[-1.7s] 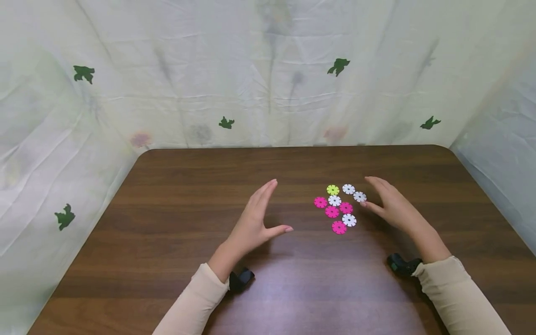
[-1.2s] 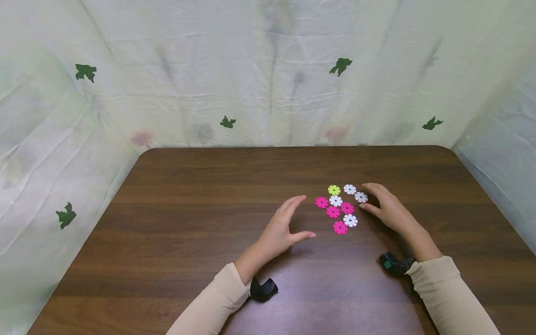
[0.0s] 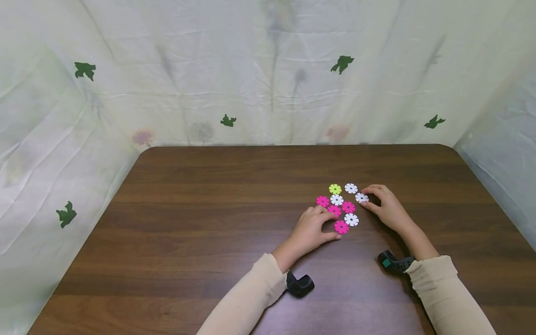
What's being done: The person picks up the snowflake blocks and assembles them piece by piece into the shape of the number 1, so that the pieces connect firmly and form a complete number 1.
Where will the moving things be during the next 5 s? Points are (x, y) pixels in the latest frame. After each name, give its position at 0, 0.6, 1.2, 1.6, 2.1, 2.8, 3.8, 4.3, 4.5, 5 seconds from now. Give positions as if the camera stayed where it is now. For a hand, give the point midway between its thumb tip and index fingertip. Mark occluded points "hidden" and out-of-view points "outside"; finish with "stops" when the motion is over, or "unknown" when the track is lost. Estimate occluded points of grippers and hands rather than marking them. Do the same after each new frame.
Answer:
pink snowflake block: (342, 227) (341, 226) (321, 204) (303, 191) (295, 192) (292, 190) (294, 191) (294, 191) (292, 192) (287, 195)
white snowflake block: (362, 197) (363, 197) (359, 191) (344, 183) (322, 184) (306, 190) (304, 190) (305, 190) (304, 192) (300, 195)
left hand: (332, 227) (334, 227) (314, 204) (296, 192) (286, 192) (284, 192) (286, 191) (287, 190) (290, 191) (292, 196)
right hand: (353, 198) (356, 195) (352, 190) (338, 184) (316, 185) (299, 192) stops

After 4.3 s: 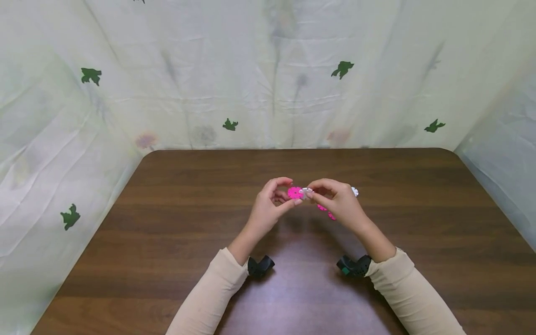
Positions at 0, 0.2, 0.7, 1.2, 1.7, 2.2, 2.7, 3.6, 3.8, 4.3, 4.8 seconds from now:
pink snowflake block: (295, 194) (293, 195) (288, 197) (284, 194) (283, 194) (283, 195) (282, 194) (284, 199) (285, 200) (287, 201) (290, 204)
white snowflake block: (307, 193) (305, 195) (301, 197) (297, 193) (296, 193) (297, 194) (296, 193) (298, 197) (299, 198) stops
white snowflake block: (352, 223) (352, 223) (352, 223) (352, 223) (352, 223) (353, 223) (350, 222) (326, 198) (320, 197) (313, 197) (309, 201)
left hand: (289, 192) (291, 193) (293, 198) (289, 195) (288, 195) (288, 195) (288, 195) (290, 200) (292, 200) (293, 202) (296, 203)
right hand: (299, 194) (298, 195) (298, 195) (328, 198) (342, 216) (345, 222) (344, 220) (321, 199) (314, 199) (307, 200) (305, 202)

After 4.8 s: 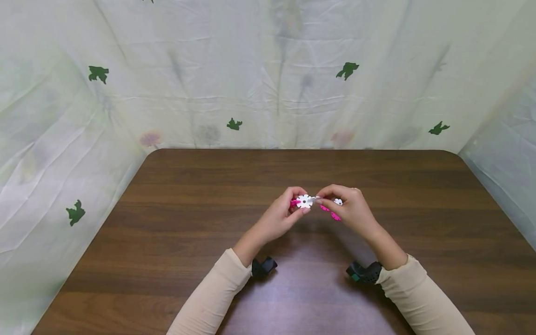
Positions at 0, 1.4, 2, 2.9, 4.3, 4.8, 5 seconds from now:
white snowflake block: (304, 201) (299, 204) (294, 200) stops
pink snowflake block: (352, 211) (352, 211) (352, 211) (352, 211) (336, 195) (323, 196) (321, 195)
right hand: (309, 201) (307, 199) (328, 198) (343, 211) (328, 198) (316, 199) (315, 199)

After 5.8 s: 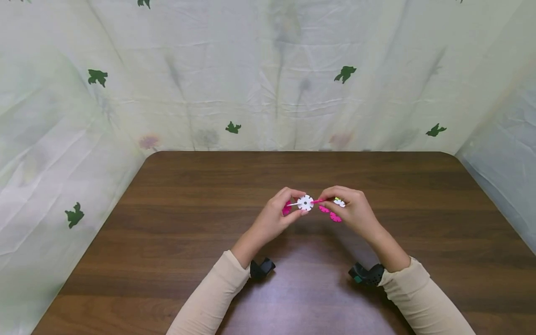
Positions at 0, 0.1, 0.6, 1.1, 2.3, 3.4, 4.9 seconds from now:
white snowflake block: (305, 203) (305, 203) (305, 204) (307, 204) (297, 208) stops
pink snowflake block: (317, 201) (317, 202) (315, 203) (318, 202) (308, 205) stops
pink snowflake block: (335, 218) (335, 218) (335, 218) (335, 218) (335, 218) (337, 219) (321, 203)
right hand: (311, 204) (311, 204) (309, 205) (311, 204) (316, 199) (327, 218) (315, 205)

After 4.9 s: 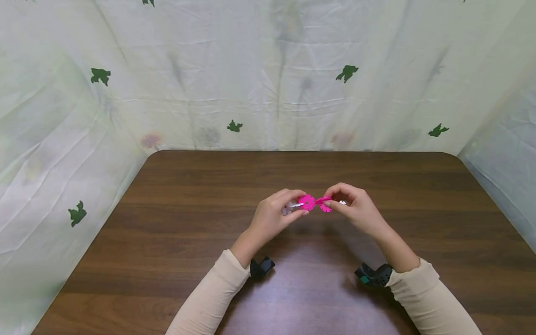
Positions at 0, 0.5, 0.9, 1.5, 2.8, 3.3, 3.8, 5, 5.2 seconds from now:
pink snowflake block: (307, 203) (307, 205) (307, 205) (307, 206) (304, 209) (302, 212) (298, 210) stops
pink snowflake block: (322, 200) (320, 203) (319, 204) (317, 205) (315, 207) (312, 209) (309, 206) stops
right hand: (317, 203) (315, 204) (315, 206) (313, 206) (309, 206) (307, 206) (326, 193) (332, 207) (331, 207)

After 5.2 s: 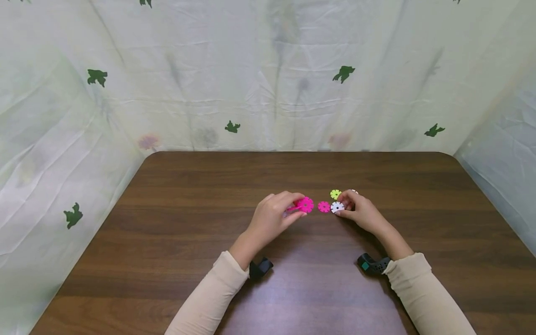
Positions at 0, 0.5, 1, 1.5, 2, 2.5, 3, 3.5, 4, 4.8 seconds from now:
pink snowflake block: (306, 205) (305, 205) (305, 206) (307, 208) (306, 210) (307, 209) (301, 212) (298, 212) (292, 207) (293, 206)
white snowflake block: (338, 207) (330, 200) (321, 203) (319, 206) (317, 208) (316, 206) (312, 210) (308, 209) (305, 204) (304, 204)
right hand: (329, 207) (323, 200) (315, 205) (314, 208) (312, 209) (310, 207) (306, 208) (308, 203) (318, 198) (316, 205)

